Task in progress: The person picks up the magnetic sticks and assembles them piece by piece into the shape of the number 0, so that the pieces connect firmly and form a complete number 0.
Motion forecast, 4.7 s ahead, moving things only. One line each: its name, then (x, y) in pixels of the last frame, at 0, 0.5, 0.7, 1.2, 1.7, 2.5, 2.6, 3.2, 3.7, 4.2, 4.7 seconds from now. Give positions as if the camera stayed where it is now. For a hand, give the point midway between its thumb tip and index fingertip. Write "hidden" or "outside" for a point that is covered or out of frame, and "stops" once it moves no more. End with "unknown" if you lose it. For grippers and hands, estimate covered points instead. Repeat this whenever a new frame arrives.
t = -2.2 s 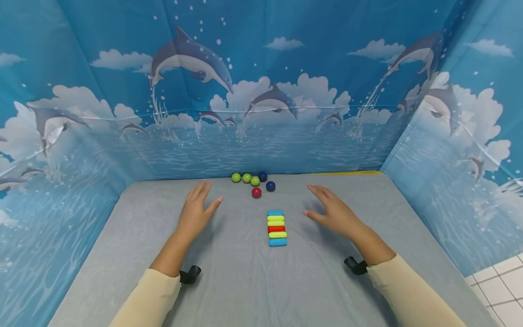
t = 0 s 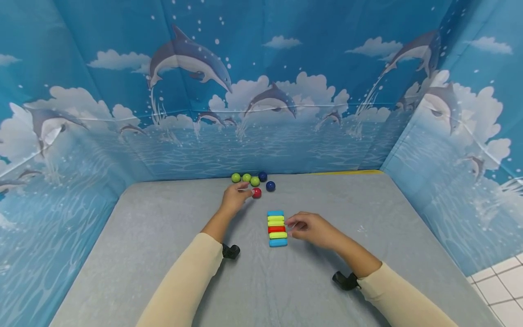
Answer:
red magnetic ball: (257, 193) (257, 193) (257, 193) (255, 194) (251, 193) (246, 195) (246, 196) (245, 208) (250, 217) (253, 221) (255, 222)
light blue magnetic stick: (278, 243) (278, 243) (278, 242) (278, 245) (278, 244) (281, 238) (281, 236) (280, 225) (278, 221) (274, 221) (272, 221)
left hand: (259, 187) (266, 189) (267, 190) (266, 192) (261, 191) (254, 193) (254, 194) (254, 206) (260, 214) (261, 220) (263, 220)
right hand: (296, 230) (294, 239) (292, 241) (291, 245) (291, 247) (294, 240) (294, 238) (294, 227) (291, 223) (287, 222) (285, 223)

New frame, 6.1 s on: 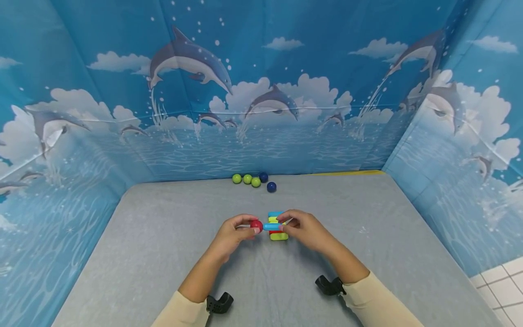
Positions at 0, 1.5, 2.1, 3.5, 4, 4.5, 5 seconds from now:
red magnetic ball: (257, 226) (258, 261) (257, 264) (255, 267) stops
light blue magnetic stick: (273, 227) (274, 262) (274, 264) (272, 267) stops
dark blue magnetic ball: (271, 187) (271, 187) (271, 187) (271, 187) (274, 187) (274, 196) (282, 208)
left hand: (266, 224) (268, 260) (268, 263) (265, 266) stops
right hand: (286, 225) (292, 191) (287, 185) (280, 187) (283, 187) (283, 196) (291, 208)

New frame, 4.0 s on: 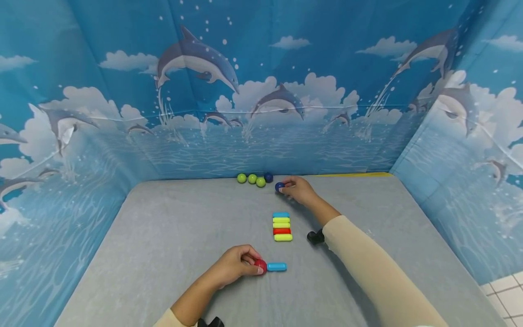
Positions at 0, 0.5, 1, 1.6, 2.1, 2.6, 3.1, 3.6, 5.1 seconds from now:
dark blue magnetic ball: (279, 187) (280, 196) (288, 208) (293, 227) (294, 252) (293, 261) (292, 263) (290, 267) (288, 267)
right hand: (288, 187) (288, 196) (297, 208) (301, 227) (301, 252) (299, 261) (298, 264) (297, 266) (296, 238)

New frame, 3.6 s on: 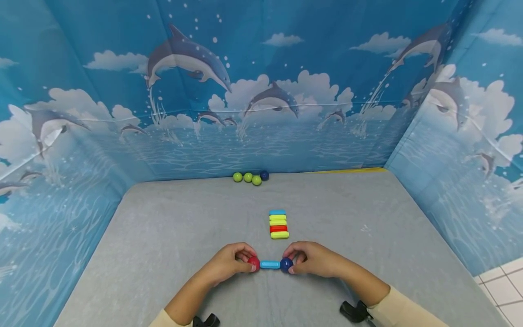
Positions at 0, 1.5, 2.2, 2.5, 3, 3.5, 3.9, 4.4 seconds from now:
yellow-green magnetic stick: (279, 235) (279, 235) (278, 231) (278, 230) (280, 231) (284, 243) (285, 249) (284, 249)
right hand: (294, 264) (292, 236) (291, 235) (290, 232) (292, 230) (289, 235) (290, 240) (290, 241)

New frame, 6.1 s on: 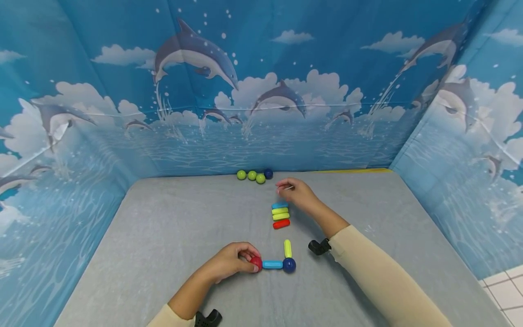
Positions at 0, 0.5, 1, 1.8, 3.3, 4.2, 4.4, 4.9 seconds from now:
dark blue magnetic ball: (268, 174) (268, 174) (268, 174) (269, 173) (273, 175) (282, 197) (285, 204) (289, 218)
left hand: (267, 263) (267, 263) (267, 263) (265, 264) (265, 265) (273, 261) (279, 260) (290, 264)
right hand: (285, 188) (280, 181) (281, 175) (280, 173) (281, 173) (290, 196) (293, 203) (298, 217)

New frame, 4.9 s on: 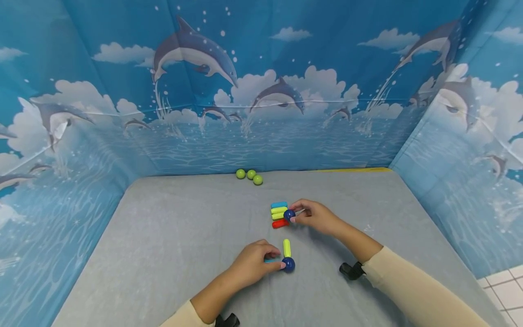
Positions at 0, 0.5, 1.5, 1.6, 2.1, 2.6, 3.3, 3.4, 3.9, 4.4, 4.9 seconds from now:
light blue magnetic stick: (272, 262) (273, 261) (274, 264) (275, 264) (273, 272) stops
dark blue magnetic ball: (288, 264) (288, 264) (289, 267) (289, 267) (287, 275) stops
dark blue magnetic ball: (289, 215) (291, 224) (288, 233) (288, 233) (283, 241) stops
bunch of four colored magnetic sticks: (279, 214) (279, 214) (279, 214) (279, 214) (279, 214) (279, 214) (280, 214) (280, 214) (274, 211) (266, 205) (264, 203)
left hand: (291, 261) (295, 263) (295, 266) (295, 266) (292, 275) stops
right hand: (298, 214) (299, 223) (296, 232) (296, 233) (291, 239) (292, 232) (290, 212) (289, 212) (282, 210) (276, 204) (276, 205)

